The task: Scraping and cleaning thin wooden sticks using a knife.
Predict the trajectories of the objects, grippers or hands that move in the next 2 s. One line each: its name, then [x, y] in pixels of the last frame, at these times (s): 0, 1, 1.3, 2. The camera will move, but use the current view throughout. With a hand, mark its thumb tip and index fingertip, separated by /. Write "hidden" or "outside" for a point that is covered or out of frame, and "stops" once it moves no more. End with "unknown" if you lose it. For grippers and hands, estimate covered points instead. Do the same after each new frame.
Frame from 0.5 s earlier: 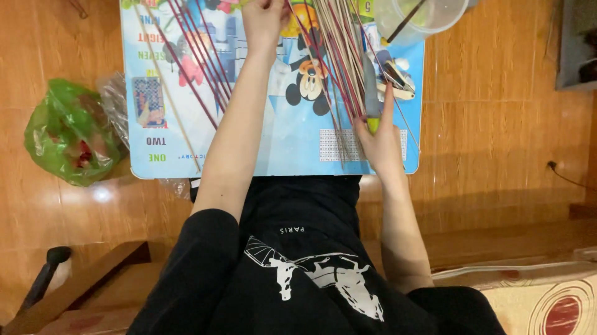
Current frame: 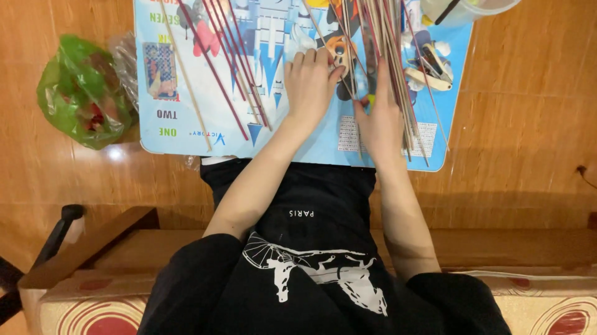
knife with green handle: [371, 79] [378, 53] [339, 52] [325, 52]
large bundle of tan and red sticks: [390, 61] [392, 30] [383, 39] [383, 39]
left hand: [341, 67]/[330, 62] [295, 143]/[293, 135] [271, 119]/[270, 109] [233, 94]/[226, 84]
right hand: [359, 104]/[388, 57] [364, 76]/[397, 36] [339, 86]/[369, 39] [328, 84]/[348, 48]

